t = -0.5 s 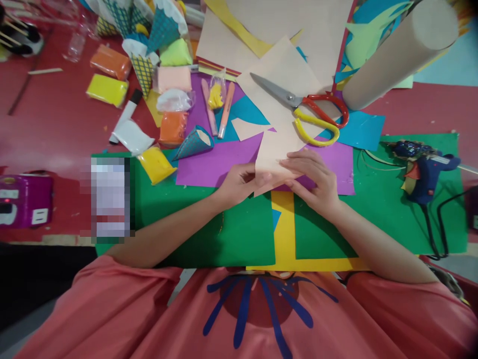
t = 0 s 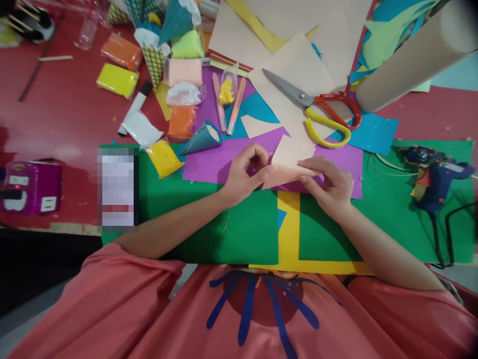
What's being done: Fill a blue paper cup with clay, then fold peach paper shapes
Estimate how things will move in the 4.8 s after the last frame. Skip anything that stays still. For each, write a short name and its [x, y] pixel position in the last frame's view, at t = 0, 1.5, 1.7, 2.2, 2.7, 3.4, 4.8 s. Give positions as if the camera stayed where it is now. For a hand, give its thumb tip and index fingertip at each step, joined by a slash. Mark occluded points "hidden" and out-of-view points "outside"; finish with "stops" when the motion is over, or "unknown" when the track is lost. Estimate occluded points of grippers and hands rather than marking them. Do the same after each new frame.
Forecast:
small creased peach paper: [286, 165] [278, 195] [279, 195] [280, 196] [279, 201] [283, 196] [274, 203]
left hand: [278, 167]/[266, 167] [281, 170]/[280, 171] [281, 171]/[281, 171] [282, 169]/[282, 170] [283, 175]/[282, 176] [282, 167]/[269, 173] [277, 176]/[275, 182]
right hand: [298, 176]/[293, 165] [290, 172]/[287, 170] [290, 172]/[287, 172] [291, 171]/[289, 171] [288, 176]/[286, 177] [293, 172]/[292, 175] [286, 178]/[285, 181]

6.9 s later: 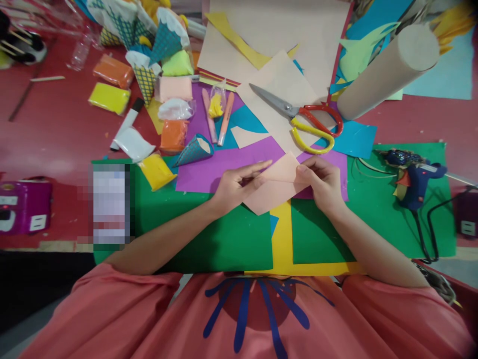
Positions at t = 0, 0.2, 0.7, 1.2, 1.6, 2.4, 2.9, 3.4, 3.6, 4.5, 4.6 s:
small creased peach paper: [276, 184] [276, 185] [276, 192] [276, 193] [272, 213] [269, 197] [272, 197] [272, 197] [276, 194] [266, 207] [269, 205]
left hand: [268, 178]/[270, 162] [268, 178]/[271, 165] [272, 182]/[276, 173] [271, 181]/[275, 174] [275, 197]/[274, 190] [263, 166]/[253, 178] [266, 175]/[262, 174] [270, 176]/[261, 154] [272, 179]/[261, 144] [272, 176]/[256, 182] [267, 169]/[253, 176]
right hand: [296, 165]/[298, 173] [295, 166]/[299, 173] [293, 170]/[298, 175] [296, 168]/[298, 174] [282, 187]/[286, 193] [285, 180]/[279, 168] [284, 176]/[281, 176] [282, 179]/[281, 170] [285, 176]/[287, 164] [271, 195]/[285, 202] [273, 193]/[288, 202]

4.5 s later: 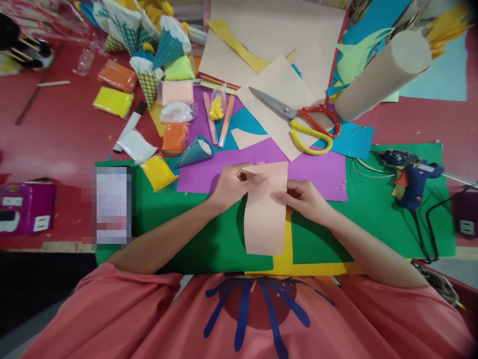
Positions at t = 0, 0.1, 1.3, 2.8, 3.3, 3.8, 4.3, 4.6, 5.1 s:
small creased peach paper: [266, 207] [268, 205] [267, 181] [269, 188] stops
scissors with red and yellow handles: [296, 116] [296, 116] [295, 116] [336, 197] [331, 195] [332, 197] [333, 197] [333, 196] [327, 197]
left hand: [271, 176]/[256, 183] [266, 170]/[253, 177] [267, 183]/[271, 168] [266, 190]/[273, 170] stops
right hand: [271, 195]/[284, 203] [273, 193]/[287, 202] [305, 136]/[295, 107] [325, 211]/[325, 186] [321, 212]/[320, 187] [321, 211]/[321, 189] [322, 211]/[322, 190] [322, 213]/[322, 189] [317, 213]/[317, 188]

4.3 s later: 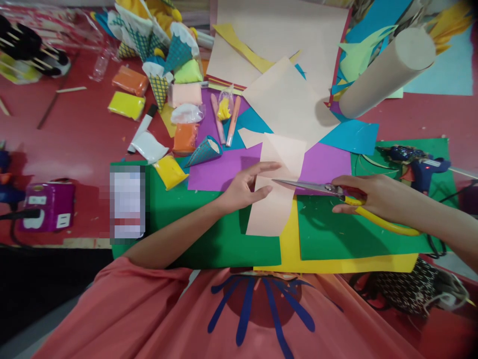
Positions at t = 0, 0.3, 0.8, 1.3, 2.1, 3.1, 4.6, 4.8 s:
small creased peach paper: [276, 183] [276, 184] [278, 184] [278, 185] [278, 187] [278, 187] [271, 163] [269, 180]
scissors with red and yellow handles: [340, 192] [340, 192] [334, 192] [334, 195] [329, 195] [326, 193] [313, 124] [313, 124]
left hand: [274, 187]/[281, 167] [275, 188]/[282, 167] [274, 189]/[283, 168] [275, 189]/[284, 168] [277, 192]/[285, 169] [277, 193]/[285, 169] [270, 182]/[278, 165] [266, 175]/[265, 154]
right hand: [329, 207]/[328, 186] [329, 208]/[328, 185] [324, 209]/[323, 185] [323, 209]/[322, 190] [317, 210]/[316, 191] [314, 208]/[315, 191] [281, 170]/[274, 171] [283, 176]/[278, 184]

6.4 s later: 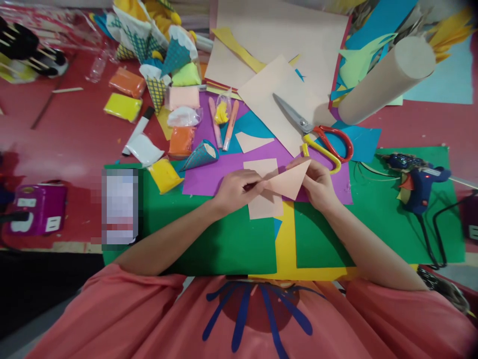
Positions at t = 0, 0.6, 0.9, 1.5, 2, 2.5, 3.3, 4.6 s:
small creased peach paper: [288, 182] [277, 188] [274, 181] [270, 165] [269, 171] [268, 174] [266, 184] [264, 185]
left hand: [269, 181]/[256, 193] [276, 210]/[272, 185] [268, 180]/[264, 174] [258, 168]/[261, 162] [263, 177]/[266, 157] [275, 194]/[270, 164] [276, 190]/[267, 186] [275, 189]/[266, 175]
right hand: [293, 170]/[287, 171] [276, 181]/[281, 185] [279, 179]/[278, 167] [284, 182]/[272, 181] [279, 189]/[272, 188] [281, 181]/[282, 185] [273, 189]/[280, 197] [278, 185]/[278, 190]

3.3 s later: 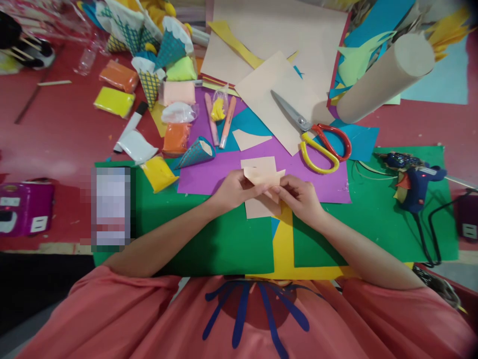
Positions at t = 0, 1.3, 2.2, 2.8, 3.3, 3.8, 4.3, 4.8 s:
left hand: [274, 189]/[265, 185] [273, 188]/[264, 174] [272, 186]/[257, 174] [268, 184]/[257, 171] [268, 182]/[254, 175] stops
right hand: [271, 188]/[278, 196] [276, 184]/[275, 189] [272, 184]/[275, 186] [271, 184]/[274, 192] stops

